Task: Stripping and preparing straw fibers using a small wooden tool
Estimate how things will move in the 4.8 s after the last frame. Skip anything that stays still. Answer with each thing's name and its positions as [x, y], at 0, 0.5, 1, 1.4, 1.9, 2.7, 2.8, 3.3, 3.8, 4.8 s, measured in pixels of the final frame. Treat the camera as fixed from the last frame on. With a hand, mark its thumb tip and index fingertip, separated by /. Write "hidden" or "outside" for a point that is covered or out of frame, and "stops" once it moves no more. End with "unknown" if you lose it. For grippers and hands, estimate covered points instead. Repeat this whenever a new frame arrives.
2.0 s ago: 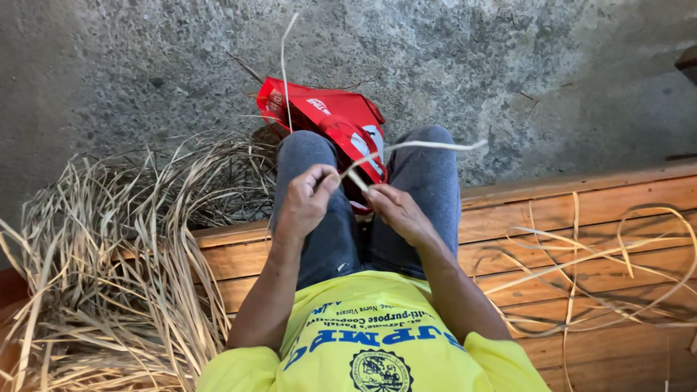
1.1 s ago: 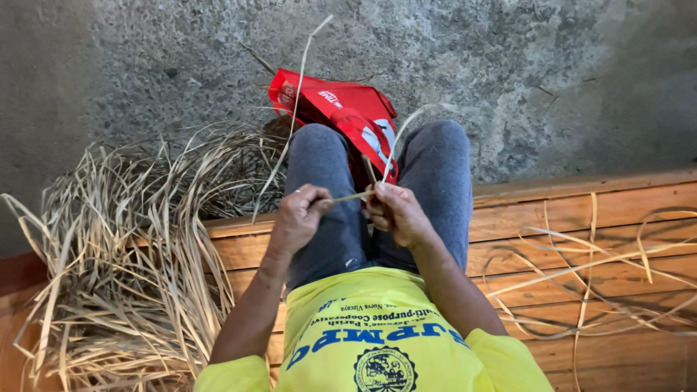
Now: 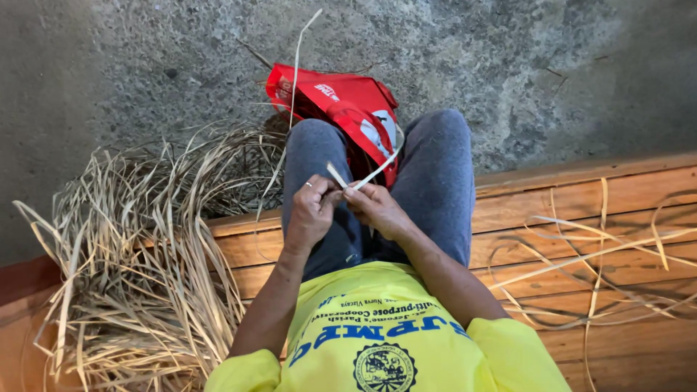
small flat wooden tool: [348, 191] [382, 186] [372, 173] [349, 183] [381, 174] [380, 174] [348, 186] [344, 182] [394, 167] [331, 179]
long pale straw strip: [327, 194] [266, 179] [275, 147] [290, 194] [252, 187] [267, 168] [268, 183] [292, 187] [244, 193] [270, 194]
left hand: [343, 193]/[340, 194] [265, 182]/[263, 183] [277, 168]/[253, 133] [351, 195]/[345, 193] [283, 191]/[281, 193] [265, 173]/[266, 171] [312, 177]/[310, 176] [342, 195]/[339, 192] [280, 191]/[277, 192] [325, 190]/[322, 188]
right hand: [351, 192]/[344, 194] [385, 177]/[378, 187] [369, 179]/[365, 169] [347, 194]/[344, 190] [384, 174]/[377, 176] [385, 181]/[384, 188] [351, 195]/[351, 198] [344, 189]/[346, 196] [393, 164]/[389, 175] [331, 183]/[335, 195]

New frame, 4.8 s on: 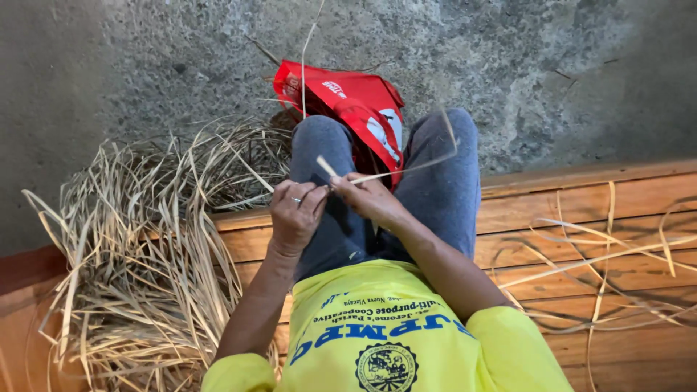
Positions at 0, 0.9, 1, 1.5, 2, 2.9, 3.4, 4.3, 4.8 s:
small flat wooden tool: [335, 177] [410, 165] [414, 166] [405, 170] [402, 163] [361, 177] [369, 206] [327, 193] [368, 184]
long pale straw strip: [274, 192] [228, 196] [228, 199] [244, 209] [248, 204] [299, 173] [232, 180] [305, 151] [342, 204]
left hand: [329, 189]/[326, 187] [260, 193]/[255, 194] [260, 196]/[256, 195] [282, 206]/[279, 205] [316, 222]/[314, 217] [349, 176]/[352, 177] [222, 174]/[229, 173] [322, 209]/[320, 211] [289, 226]/[286, 230]
right hand: [335, 182]/[339, 193] [411, 160]/[399, 165] [416, 154]/[400, 159] [411, 157]/[392, 154] [409, 160]/[392, 155] [368, 190]/[364, 168] [364, 188]/[351, 192] [336, 200]/[327, 201] [371, 182]/[363, 197]

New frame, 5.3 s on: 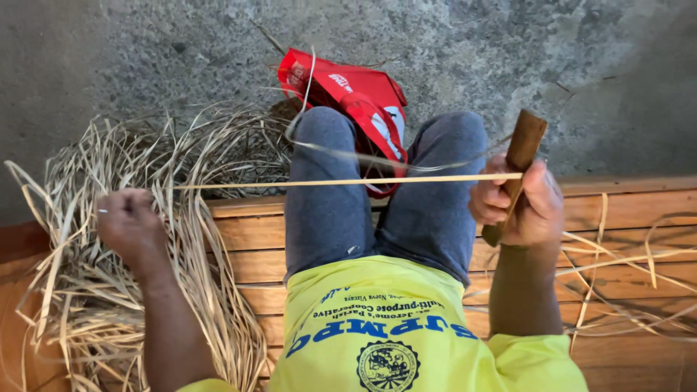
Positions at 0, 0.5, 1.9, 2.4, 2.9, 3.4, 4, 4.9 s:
small flat wooden tool: [514, 176] [351, 158] [355, 145] [344, 177] [417, 223] [416, 163] [369, 134] [419, 184]
long pale straw strip: [436, 179] [307, 159] [305, 153] [286, 110] [272, 143] [431, 64] [424, 134] [386, 176]
left hand: [134, 190]/[146, 198] [338, 184]/[352, 180] [337, 151]/[340, 152] [304, 109]/[309, 118] [224, 114]/[228, 114] [291, 82]/[286, 77] [349, 151]/[352, 147] [258, 90]/[255, 91]
right hand: [542, 167]/[503, 183] [347, 170]/[342, 166] [355, 159]/[351, 152] [344, 191]/[342, 188] [417, 226]/[414, 222] [418, 155]/[422, 165] [360, 149]/[364, 145] [423, 190]/[410, 196]

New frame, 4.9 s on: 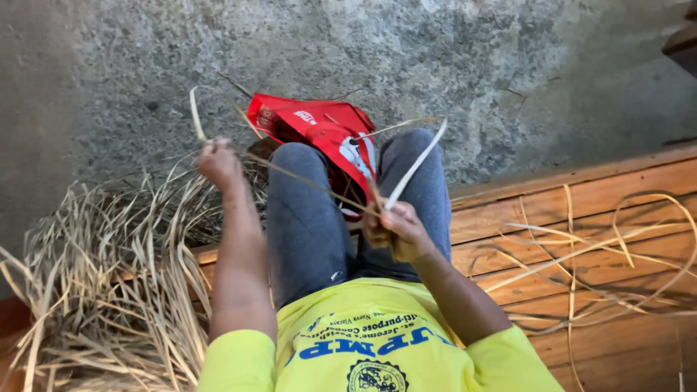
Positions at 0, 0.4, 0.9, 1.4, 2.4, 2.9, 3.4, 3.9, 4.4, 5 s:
small flat wooden tool: [380, 209] [437, 227] [330, 164] [313, 196] [394, 316] [307, 160] [311, 167] [310, 193] [391, 285] [440, 235]
long pale straw strip: [354, 204] [324, 196] [264, 182] [264, 167] [294, 243] [295, 205] [299, 202] [346, 178] [319, 223] [356, 159]
left hand: [224, 137]/[221, 139] [171, 155]/[173, 156] [305, 180]/[326, 181] [297, 170]/[311, 175] [252, 150]/[254, 151] [313, 154]/[308, 151] [311, 162]/[307, 155] [298, 144]/[296, 146] [237, 135]/[239, 138] [219, 132]/[225, 138]
right hand: [384, 214]/[374, 222] [449, 219]/[430, 230] [326, 178]/[319, 176] [309, 210]/[317, 208] [386, 348]/[387, 316] [299, 183]/[312, 154] [297, 192]/[312, 157] [307, 207]/[324, 203] [381, 300]/[389, 294] [437, 259]/[431, 236]

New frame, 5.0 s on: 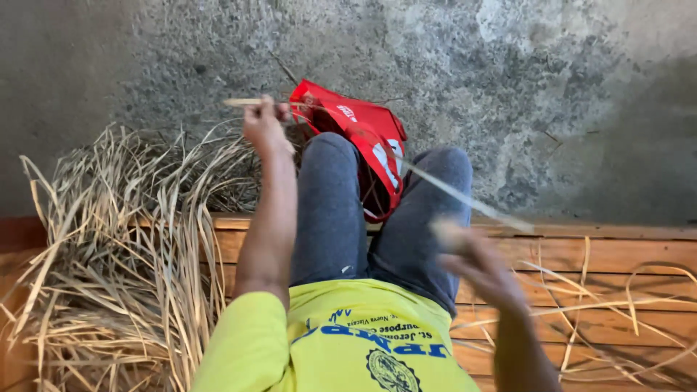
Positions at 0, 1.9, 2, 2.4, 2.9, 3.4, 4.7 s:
small flat wooden tool: [455, 240] [545, 300] [628, 293] [408, 137] [344, 158] [393, 265] [445, 167]
long pale straw strip: [387, 150] [245, 201] [278, 222] [311, 195] [394, 135] [304, 208] [356, 149]
left hand: [262, 95]/[266, 102] [141, 153]/[152, 148] [143, 143]/[151, 137] [346, 95]/[345, 93] [341, 109]/[337, 112] [220, 126]/[223, 128] [346, 155]/[349, 154]
right hand: [448, 262]/[446, 239] [515, 285]/[512, 289] [634, 291]/[603, 294] [387, 155]/[404, 138] [344, 171]/[360, 169] [392, 277]/[399, 282] [451, 164]/[447, 172]

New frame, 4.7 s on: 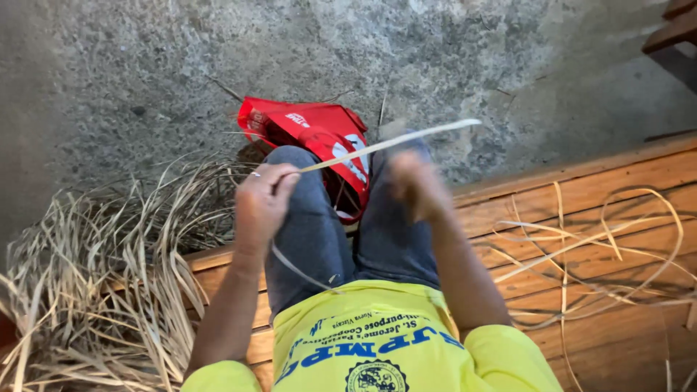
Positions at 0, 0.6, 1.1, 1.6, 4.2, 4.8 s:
small flat wooden tool: [403, 163] [331, 189] [382, 212] [447, 212] outside [539, 272]
long pale straw strip: [305, 170] [340, 195] [339, 194] [313, 200] outside hidden
left hand: [296, 178]/[299, 177] [330, 207]/[328, 205] [267, 183]/[266, 187] [103, 215]/[118, 223] [216, 215]/[216, 205] [191, 211]/[190, 205]
right hand: [408, 159]/[406, 167] [334, 199]/[337, 210] [388, 194]/[379, 216] [461, 190]/[445, 211] outside [527, 279]/[531, 269]

